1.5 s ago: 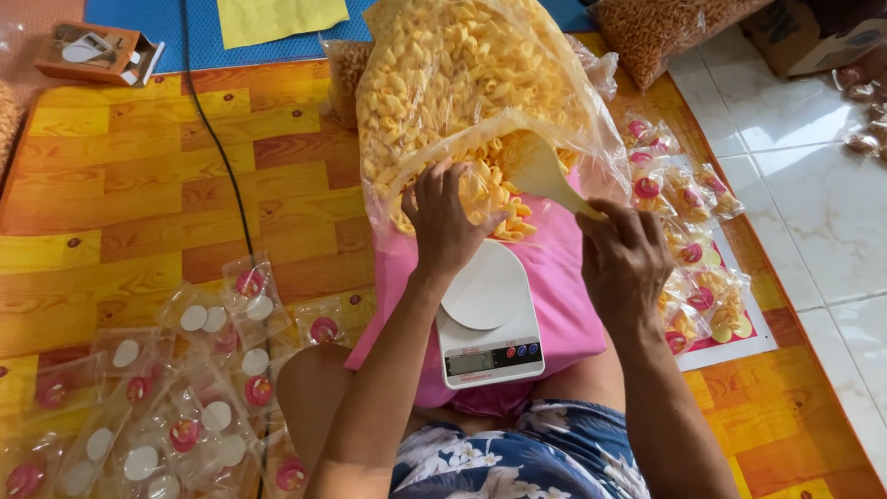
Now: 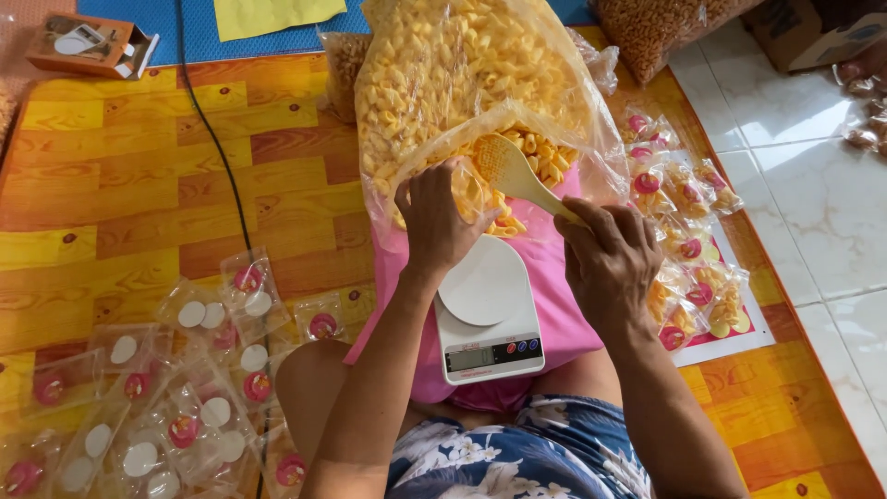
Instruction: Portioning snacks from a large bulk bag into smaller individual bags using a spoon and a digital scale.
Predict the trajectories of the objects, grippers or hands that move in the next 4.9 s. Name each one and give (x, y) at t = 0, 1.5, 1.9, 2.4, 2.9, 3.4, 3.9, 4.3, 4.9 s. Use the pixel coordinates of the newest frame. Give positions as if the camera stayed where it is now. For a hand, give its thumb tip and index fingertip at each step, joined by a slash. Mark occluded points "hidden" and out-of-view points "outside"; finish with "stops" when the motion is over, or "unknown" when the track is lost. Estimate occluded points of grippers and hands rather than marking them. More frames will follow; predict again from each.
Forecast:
cream plastic spoon: (524, 182) (527, 183) (522, 175) (563, 202) (521, 204) (535, 180) (516, 179) (533, 171) (514, 213)
small clear pouch with pink label: (468, 194) (463, 198) (461, 191) (444, 194) (447, 197) (456, 195) (462, 193) (458, 189) (465, 271)
left hand: (505, 209)/(460, 157) (497, 209)/(450, 164) (505, 209)/(448, 155) (477, 192)/(444, 165) (485, 204)/(440, 159) (490, 213)/(446, 159) (499, 209)/(446, 158) (495, 203)/(442, 157) (498, 304)/(480, 223)
right hand: (565, 215)/(557, 226) (559, 215)/(559, 216) (567, 214)/(560, 223) (592, 222)/(591, 226) (546, 229)/(547, 224) (568, 216)/(570, 210) (559, 217)/(554, 226) (574, 210)/(566, 214) (501, 289)/(501, 254)

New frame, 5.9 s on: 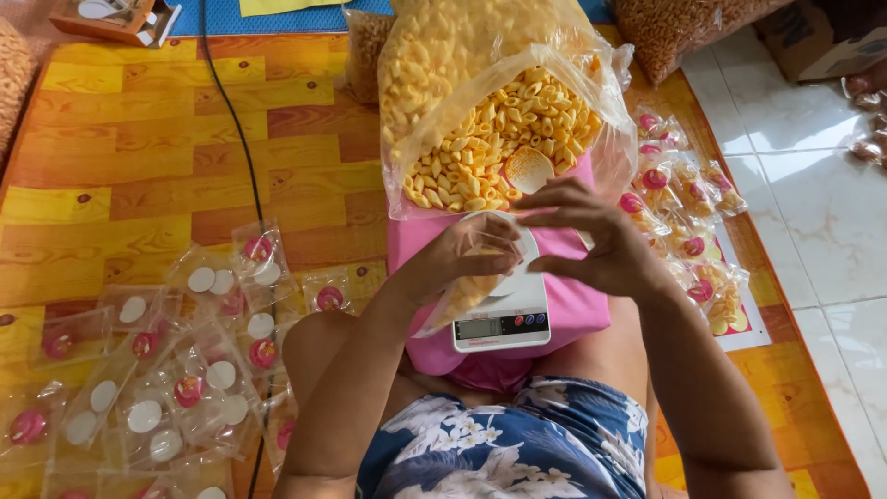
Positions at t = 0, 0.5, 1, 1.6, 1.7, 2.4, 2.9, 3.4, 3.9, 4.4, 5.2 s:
cream plastic spoon: (539, 182) (541, 189) (549, 209) (559, 192) (553, 191) (501, 196) (520, 185) stops
small clear pouch with pink label: (471, 281) (436, 250) (437, 251) (439, 235) (441, 230) (454, 209) (462, 237) (487, 290) (498, 308) (496, 300) (471, 344)
left hand: (507, 265)/(514, 233) (476, 260)/(454, 224) (475, 264)/(447, 222) (484, 249)/(439, 193) (487, 247)/(438, 190) (498, 231)/(439, 176) (510, 258)/(447, 196) (505, 314)/(492, 230) (486, 285)/(507, 258) (476, 281)/(497, 250) (475, 390)/(502, 337)
right hand: (527, 271)/(519, 233) (561, 223)/(562, 198) (572, 235)/(571, 217) (583, 224)/(586, 200) (579, 226)/(582, 200) (554, 236)/(534, 218) (512, 229)/(524, 192) (522, 281)/(515, 268) (518, 300)/(520, 279) (525, 294)/(533, 286) (531, 227)/(539, 195)

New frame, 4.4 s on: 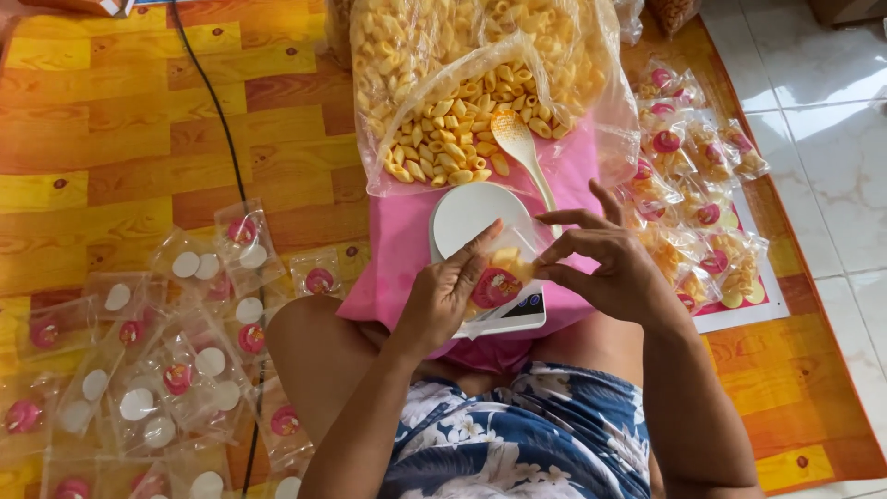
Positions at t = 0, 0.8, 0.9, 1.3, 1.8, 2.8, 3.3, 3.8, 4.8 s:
cream plastic spoon: (524, 152) (524, 152) (524, 152) (554, 157) (535, 158) (512, 224) (499, 215) (500, 217) (517, 170)
small clear pouch with pink label: (499, 280) (473, 326) (470, 328) (454, 326) (448, 323) (428, 256) (446, 242) (447, 234) (473, 306)
left hand: (477, 261)/(500, 227) (477, 373)/(505, 318) (476, 383)/(498, 317) (430, 368)/(484, 302) (460, 365)/(477, 293) (473, 282)/(415, 207) (494, 271)/(427, 195) (496, 261)/(427, 190) (477, 340)/(508, 273)
right hand: (529, 273)/(538, 265) (538, 201)/(546, 166) (533, 193)/(547, 160) (576, 178)/(578, 161) (557, 178)/(556, 166) (586, 242)/(575, 225) (570, 241)/(551, 208) (558, 252)/(543, 221) (495, 321)/(483, 289)

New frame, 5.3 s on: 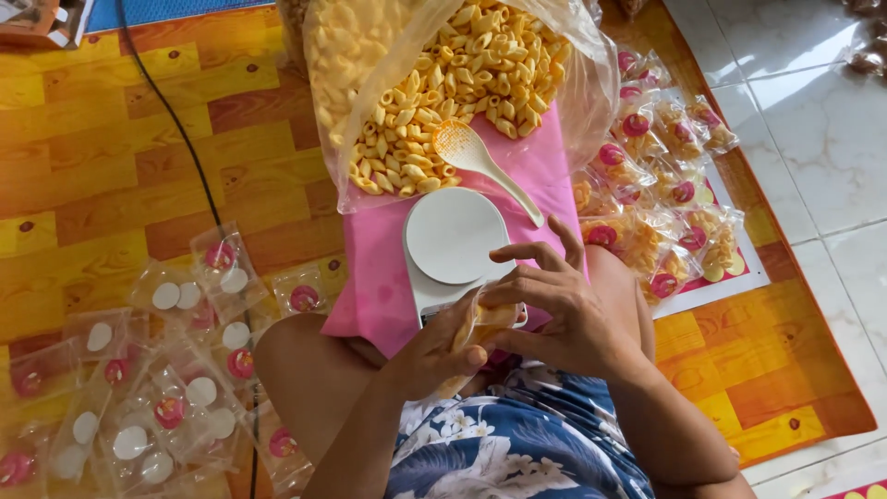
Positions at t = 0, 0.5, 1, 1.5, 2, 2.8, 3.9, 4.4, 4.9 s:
small clear pouch with pink label: (478, 327) (480, 341) (481, 341) (478, 353) (481, 329) (470, 324) (450, 215) stops
left hand: (483, 355)/(509, 290) (490, 337)/(507, 286) (488, 352)/(514, 302) (486, 341)/(515, 303) (484, 306)/(494, 283) (450, 290)/(464, 292) (398, 212)/(384, 197) (362, 220)/(367, 214) (359, 218)/(367, 214)
right hand: (483, 344)/(481, 309) (483, 339)/(488, 327) (508, 341)/(509, 323) (504, 333)/(509, 300) (493, 317)/(506, 297) (501, 291)/(512, 300) (523, 220)/(544, 194) (549, 221)/(548, 217) (548, 218)/(540, 222)

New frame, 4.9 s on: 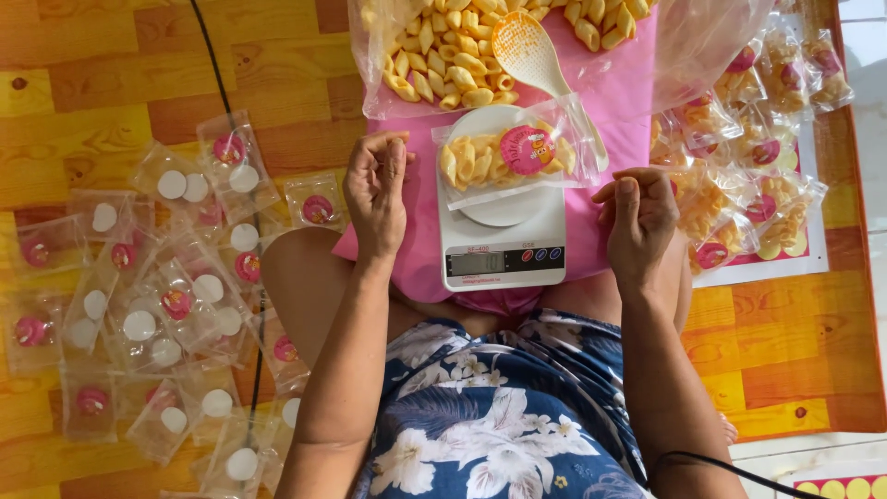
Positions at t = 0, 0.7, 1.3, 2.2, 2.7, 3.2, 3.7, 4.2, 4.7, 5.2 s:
small clear pouch with pink label: (510, 154) (704, 152) (709, 207) stops
small clear pouch with pink label: (230, 152) (230, 152) (230, 152) (194, 173) (482, 304) (472, 401) (475, 389) (478, 372) (468, 353) (474, 367)
left hand: (400, 142)/(411, 138) (264, 162)/(289, 139) (299, 185)/(251, 162) (196, 222)/(188, 192) (412, 338)/(418, 295) (416, 412)/(506, 283) (482, 469)/(522, 296) (480, 444)/(514, 297) (500, 394)/(509, 285) (509, 375)/(511, 293)
right hand: (632, 177)/(616, 178) (761, 172)/(744, 192) (706, 210)/(718, 210) (730, 241)/(738, 243) (538, 298)/(545, 232) (498, 362)/(493, 326) (495, 347)/(491, 341) (494, 373)/(497, 368) (493, 377)/(500, 359) (487, 414)/(488, 362)

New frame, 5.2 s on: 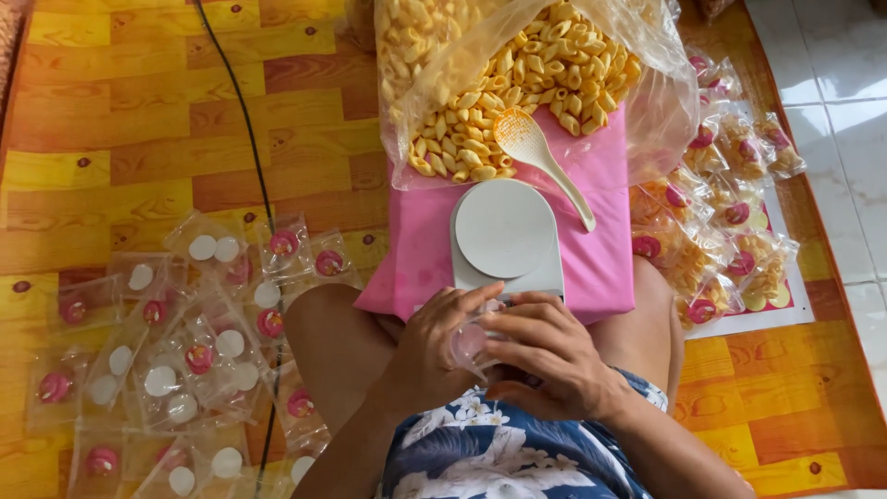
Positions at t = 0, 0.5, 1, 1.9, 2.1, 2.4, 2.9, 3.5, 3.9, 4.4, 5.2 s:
cream plastic spoon: (541, 158) (541, 158) (541, 158) (583, 163) (575, 173) (556, 148) (564, 152) (569, 148) (557, 152) (567, 130) (610, 98)
small clear pouch with pink label: (471, 345) (449, 418) (440, 375) (422, 223) (435, 208) (447, 185) (474, 171) (476, 158) (474, 160) (481, 146) (491, 135)
left hand: (502, 357)/(498, 285) (489, 424)/(487, 378) (498, 388)/(474, 337) (470, 243)/(426, 179) (481, 228)/(435, 161) (493, 209)/(451, 145) (501, 197)/(468, 140) (496, 181)/(481, 122) (495, 188)/(483, 120) (505, 176)/(478, 100) (514, 156)/(483, 102)
right hand: (485, 395)/(483, 344) (491, 362)/(474, 320) (470, 367)/(459, 356) (616, 181)/(616, 179) (606, 185)/(607, 184) (580, 165)/(580, 161) (589, 176)/(588, 169) (619, 177)/(619, 159) (616, 164)/(613, 151) (606, 142)/(599, 132) (651, 121)/(649, 110)

